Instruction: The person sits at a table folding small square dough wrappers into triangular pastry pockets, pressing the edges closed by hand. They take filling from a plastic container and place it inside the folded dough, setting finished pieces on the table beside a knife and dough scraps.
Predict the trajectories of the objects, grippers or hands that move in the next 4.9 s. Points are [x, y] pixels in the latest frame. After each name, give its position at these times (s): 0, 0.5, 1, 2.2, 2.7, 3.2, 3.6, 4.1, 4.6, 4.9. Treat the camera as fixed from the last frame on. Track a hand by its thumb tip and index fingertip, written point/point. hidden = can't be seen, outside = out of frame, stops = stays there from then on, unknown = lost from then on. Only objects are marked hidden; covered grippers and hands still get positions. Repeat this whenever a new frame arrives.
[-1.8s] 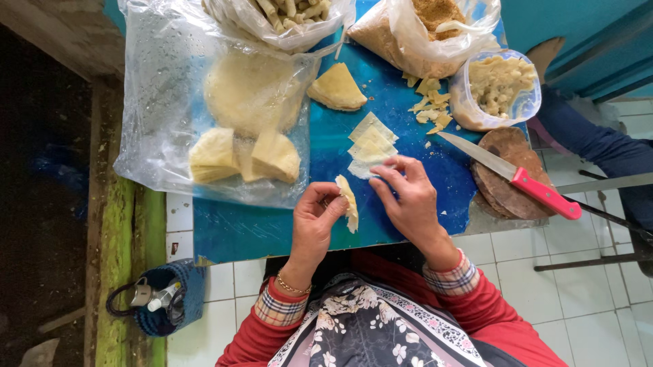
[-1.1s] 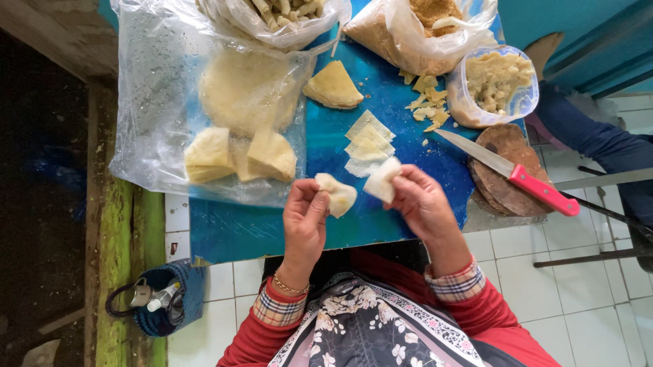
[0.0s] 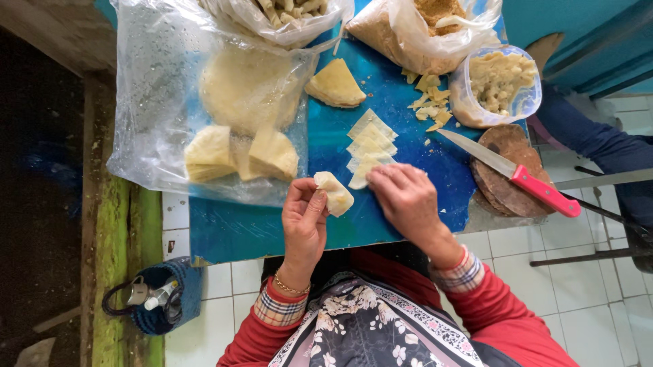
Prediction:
thin triangular dough wrapper: [334, 194] [344, 191] [379, 209] [369, 194] [375, 196] stops
left hand: [320, 193]/[317, 185] [329, 194]/[328, 185] [359, 208]/[349, 190] [352, 204]/[353, 197] [355, 195]/[353, 193] [359, 193]/[357, 190] [359, 196]/[359, 191] [363, 204]/[362, 195] stops
right hand: [372, 184]/[372, 172] [381, 193]/[381, 177] [385, 205]/[380, 198] [372, 192]/[374, 183] [471, 126]/[482, 119] [456, 120]/[472, 104] [439, 145]/[425, 117] [382, 219]/[357, 167] [376, 156]/[367, 113] [379, 142]/[378, 90]

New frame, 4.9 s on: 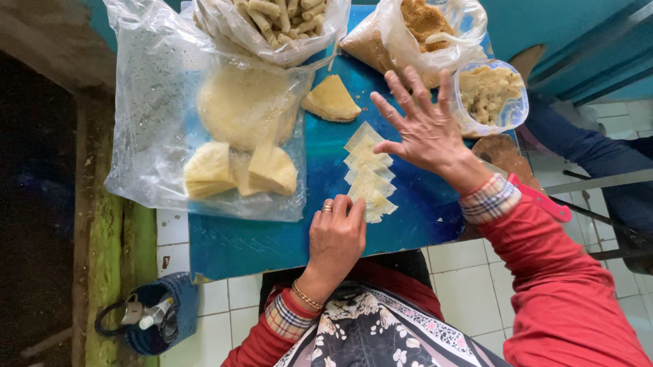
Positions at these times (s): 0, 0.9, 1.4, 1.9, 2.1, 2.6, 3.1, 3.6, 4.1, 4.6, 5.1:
right hand: [374, 154]/[372, 103] [370, 151]/[372, 107] [380, 214]/[367, 192] [381, 142]/[373, 132] [376, 137]/[370, 131] [376, 203]/[374, 197] [387, 152]/[386, 145] [372, 120]/[376, 119] [375, 206]/[378, 198] [469, 127]/[471, 122] [488, 114]/[487, 112]

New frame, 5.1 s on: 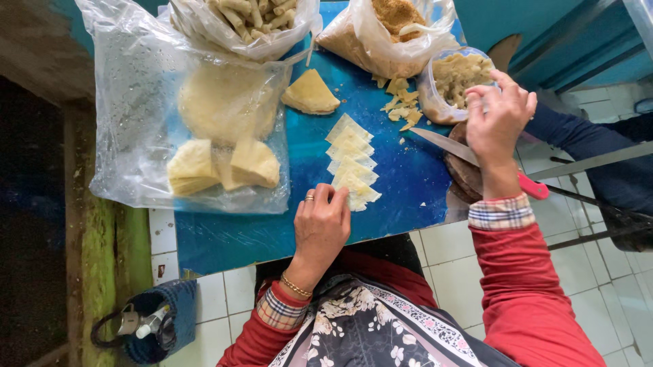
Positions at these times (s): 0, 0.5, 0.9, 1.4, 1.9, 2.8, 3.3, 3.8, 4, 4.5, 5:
small plastic spoon: [413, 29] [413, 29] [413, 29] [403, 23] [424, 28] [358, 189] [360, 190] [373, 178] [402, 99] [407, 65] [412, 31]
left hand: [345, 202]/[346, 193] [344, 201]/[345, 191] [342, 206]/[346, 190] [348, 214]/[349, 201] [345, 215]/[349, 202] [342, 214]/[352, 195] [341, 218]/[351, 199] [336, 216]/[342, 199] [333, 212]/[337, 198] [342, 208]/[334, 205] [336, 207]/[330, 206]
right hand: [469, 102]/[469, 101] [440, 124]/[467, 91] [455, 95]/[458, 74] [414, 24]/[412, 25] [441, 33]/[438, 30] [370, 189]/[367, 182] [373, 191]/[370, 182] [387, 175]/[386, 170] [426, 107]/[423, 104] [409, 45]/[411, 31] [368, 202]/[374, 197]

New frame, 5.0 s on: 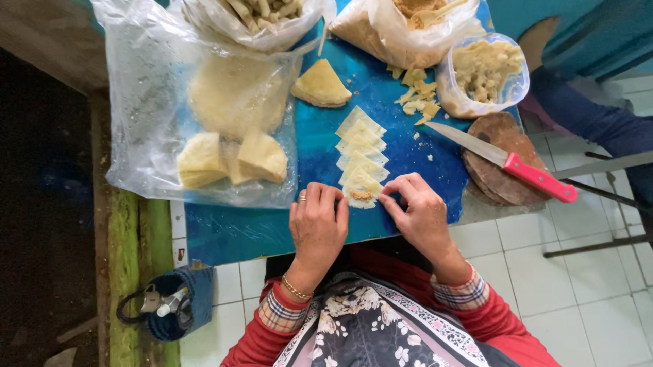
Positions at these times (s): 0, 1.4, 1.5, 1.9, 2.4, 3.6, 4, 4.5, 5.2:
thin triangular dough wrapper: [361, 191] [360, 184] [362, 188] [360, 207] [359, 207] [364, 214] [366, 211] hidden hidden
left hand: [346, 200]/[339, 199] [351, 202]/[355, 197] [352, 207]/[356, 203] [357, 220]/[356, 218] [351, 224]/[354, 218] [362, 224]/[356, 224] [361, 223]/[361, 215] [346, 208]/[351, 194] [365, 211]/[366, 198]
right hand: [379, 196]/[385, 191] [371, 205]/[363, 193] [371, 209]/[366, 200] [367, 225]/[371, 219] [370, 226]/[367, 216] [370, 227]/[375, 217] [375, 220]/[376, 210] [369, 182]/[367, 167] [440, 16]/[456, 11]

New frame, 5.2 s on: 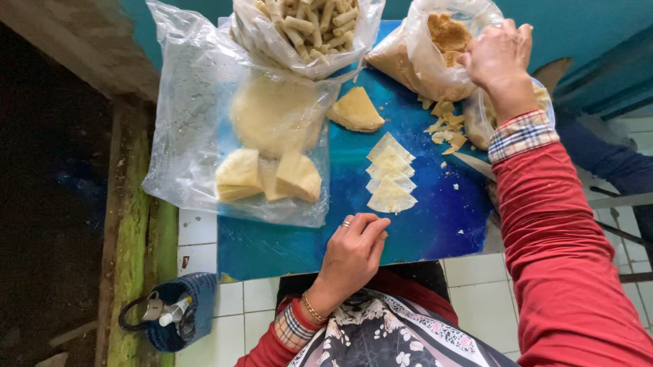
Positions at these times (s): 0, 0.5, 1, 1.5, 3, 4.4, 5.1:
small plastic spoon: [459, 58] [467, 38] [397, 182] [393, 191] [459, 55] stops
left hand: [382, 234]/[385, 221] [376, 231]/[378, 221] [363, 208]/[371, 193] [364, 212]/[380, 194] [369, 203]/[363, 203] [366, 209]/[361, 199] [373, 209]/[371, 199]
right hand: [459, 52]/[475, 48] [480, 35]/[482, 40] [411, 177]/[411, 175] [400, 187]/[404, 182] [416, 168]/[421, 168] [391, 208]/[402, 192] [388, 211]/[393, 204]

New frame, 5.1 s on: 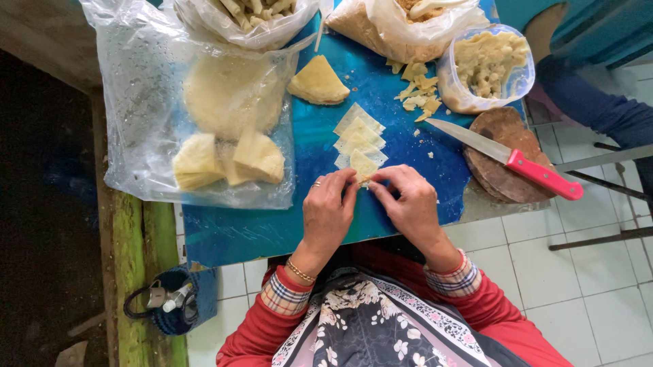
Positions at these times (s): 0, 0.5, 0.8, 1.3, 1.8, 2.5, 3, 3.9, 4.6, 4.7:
thin triangular dough wrapper: [362, 169] [363, 170] [364, 169] [362, 167] [362, 190] [364, 203] [364, 205] [366, 196] hidden hidden
left hand: [356, 184]/[353, 174] [355, 185]/[351, 173] [353, 183]/[352, 178] [356, 188]/[358, 176] [355, 204]/[356, 203] [358, 213]/[356, 209] [361, 213]/[356, 214] [360, 200]/[359, 195] [352, 186]/[355, 179] [354, 186]/[357, 178]
right hand: [372, 185]/[376, 177] [378, 183]/[389, 171] [377, 181]/[382, 175] [368, 191]/[370, 173] [368, 207]/[365, 199] [367, 219]/[367, 213] [367, 222]/[372, 214] [376, 203]/[369, 188] outside outside

